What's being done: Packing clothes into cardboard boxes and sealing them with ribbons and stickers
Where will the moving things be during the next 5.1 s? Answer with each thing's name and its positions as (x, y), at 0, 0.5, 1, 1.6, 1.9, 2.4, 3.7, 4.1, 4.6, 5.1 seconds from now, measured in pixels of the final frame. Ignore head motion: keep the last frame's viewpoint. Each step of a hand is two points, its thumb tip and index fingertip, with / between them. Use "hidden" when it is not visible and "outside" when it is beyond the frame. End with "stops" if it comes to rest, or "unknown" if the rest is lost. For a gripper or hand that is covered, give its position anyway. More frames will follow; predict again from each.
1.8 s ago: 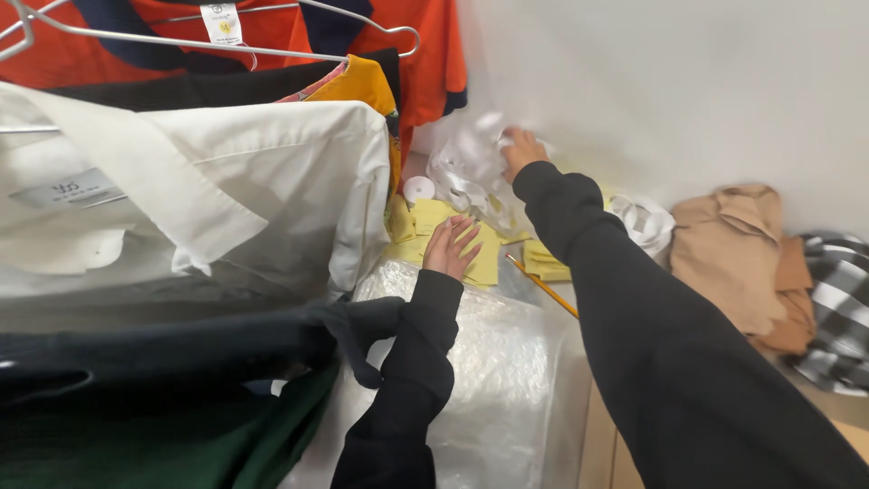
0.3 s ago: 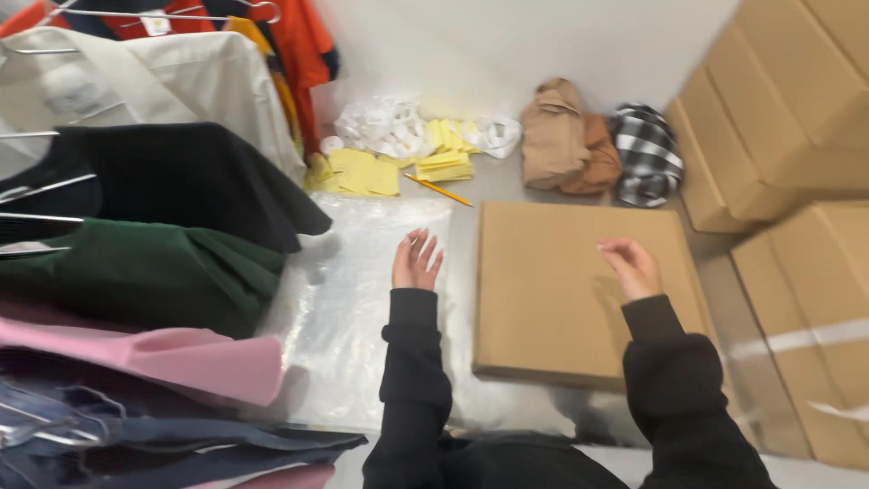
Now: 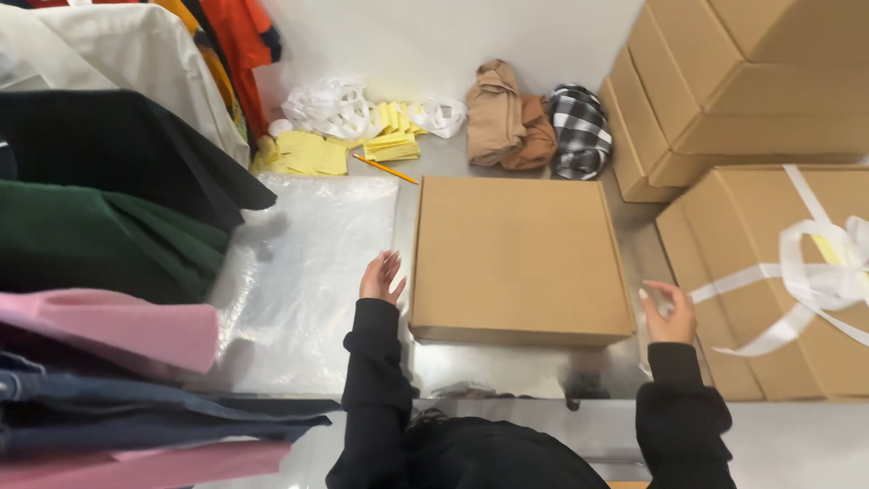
plain cardboard mailer box: (519, 258) (523, 264) (525, 257) (532, 251) (528, 260) (539, 265) (522, 192) (529, 181) stops
left hand: (382, 255)/(388, 252) (423, 324)/(421, 319) (426, 325)/(419, 323) (432, 320)/(420, 317) (447, 321)/(426, 320) (459, 306)/(445, 321) (429, 126)/(424, 139) (421, 146)/(417, 164) (477, 251)/(458, 262) (471, 251)/(445, 250)
right hand: (639, 294)/(652, 283) (647, 338)/(640, 341) (651, 328)/(645, 334) (661, 311)/(645, 324) (649, 317)/(641, 332) (659, 306)/(686, 304) (626, 149)/(623, 142) (635, 155)/(633, 152) (623, 243)/(620, 238) (599, 257)/(603, 270)

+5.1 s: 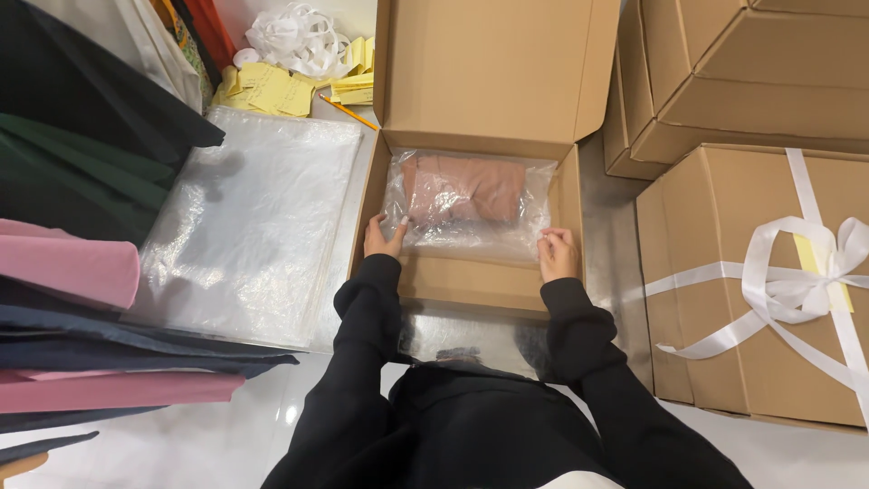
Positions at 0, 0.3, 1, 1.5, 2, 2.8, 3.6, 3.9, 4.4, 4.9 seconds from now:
plain cardboard mailer box: (479, 163) (479, 163) (479, 163) (479, 163) (479, 163) (479, 163) (479, 163) (479, 163) (479, 163) (479, 125)
clear plastic zip bag: (470, 204) (473, 210) (469, 238) (453, 213) (293, 215) (262, 208) (270, 193) stops
folded reddish-brown garment: (464, 190) (466, 195) (464, 227) (444, 194) (284, 200) (250, 197) (262, 183) stops
left hand: (408, 220)/(385, 216) (401, 221)/(379, 221) (411, 230)/(408, 232) (364, 215)/(367, 210) (221, 235)/(223, 234) (223, 207)/(221, 206) (319, 199)/(324, 202) (363, 200)/(368, 204) (414, 132)/(399, 142) (380, 80)/(358, 78)
right hand: (540, 240)/(542, 255) (539, 238)/(556, 229) (526, 236)/(530, 242) (524, 209)/(533, 206) (361, 192)/(364, 192) (367, 190)/(372, 182) (518, 227)/(526, 223) (547, 220)/(548, 239) (571, 149)/(571, 161) (575, 93)/(579, 100)

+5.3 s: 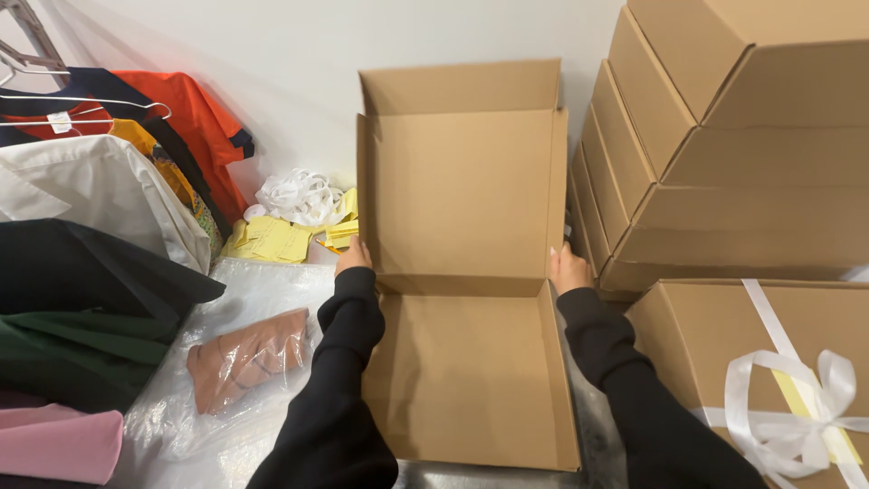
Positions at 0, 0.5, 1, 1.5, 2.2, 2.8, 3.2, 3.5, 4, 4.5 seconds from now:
plain cardboard mailer box: (464, 278) (461, 297) (463, 341) (464, 381) (451, 371) (453, 377) (456, 375) (453, 373) (453, 369) (457, 363)
left hand: (364, 244)/(361, 248) (366, 307)/(358, 291) (340, 291)/(338, 287) (364, 343)/(321, 293) (358, 437)/(361, 402) (357, 459)/(363, 421) (355, 458)/(358, 414) (352, 463)/(353, 406) (371, 475)/(353, 402) (391, 475)/(364, 396)
right hand: (553, 252)/(563, 246) (550, 303)/(560, 299) (591, 333)/(612, 298) (634, 347)/(653, 323) (615, 471)/(618, 441) (600, 488)/(596, 456) (601, 485)/(595, 451) (597, 481)/(588, 449) stops

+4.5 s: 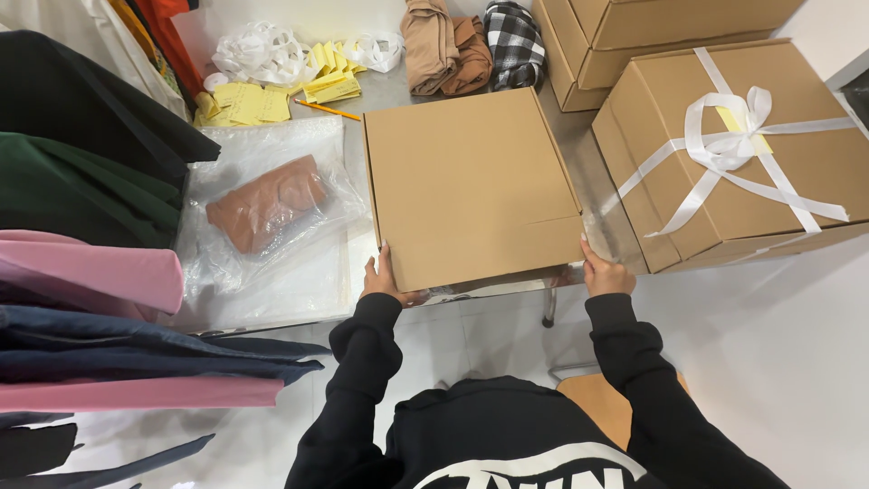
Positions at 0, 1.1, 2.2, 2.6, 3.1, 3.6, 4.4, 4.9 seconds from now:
plain cardboard mailer box: (470, 190) (467, 190) (472, 182) (474, 145) (493, 38) outside outside outside
left hand: (426, 298)/(386, 244) (427, 287)/(382, 247) (392, 214)/(385, 241) (369, 211)/(367, 212) (339, 137)/(358, 137) outside outside outside
right hand: (589, 263)/(581, 240) (582, 269)/(578, 251) (575, 186)/(574, 208) (588, 190)/(584, 193) (647, 158)/(648, 126) outside outside outside

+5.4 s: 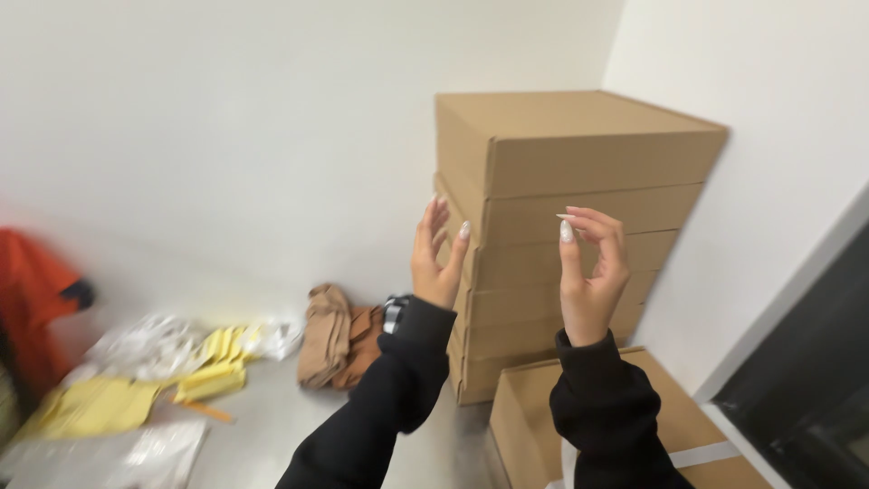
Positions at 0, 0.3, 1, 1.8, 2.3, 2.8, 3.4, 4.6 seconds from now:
clear plastic zip bag: outside outside outside outside outside (308, 469) (316, 446) (292, 427)
folded reddish-brown garment: outside outside outside outside outside (273, 474) (263, 448) (185, 440)
left hand: (467, 233)/(433, 199) (320, 363)/(325, 347) outside outside outside outside/(223, 448) (228, 465)/(221, 468) outside/(264, 468)
right hand: (564, 230)/(566, 222) (477, 319)/(475, 314) outside outside (378, 438)/(383, 440) (388, 461)/(412, 421) (391, 444)/(413, 404) outside

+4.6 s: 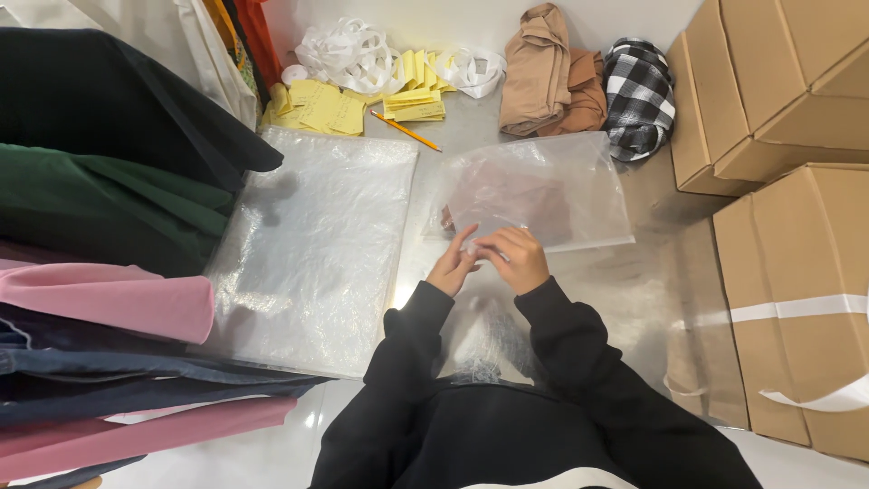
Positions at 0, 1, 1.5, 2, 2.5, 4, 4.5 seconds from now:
clear plastic zip bag: (530, 197) (529, 192) (516, 193) (524, 199) (522, 205) (514, 171) (523, 189)
left hand: (474, 249)/(476, 223) (477, 240)/(474, 247) (400, 212)/(406, 217) (523, 233)/(523, 228) (578, 249)/(590, 234) (468, 154)/(484, 133) (460, 150)/(468, 126)
right hand: (477, 249)/(477, 244) (496, 254)/(506, 251) (621, 230)/(630, 228) (629, 230)/(642, 226) (610, 225)/(622, 227) (495, 174)/(496, 162) (500, 206)/(491, 201)

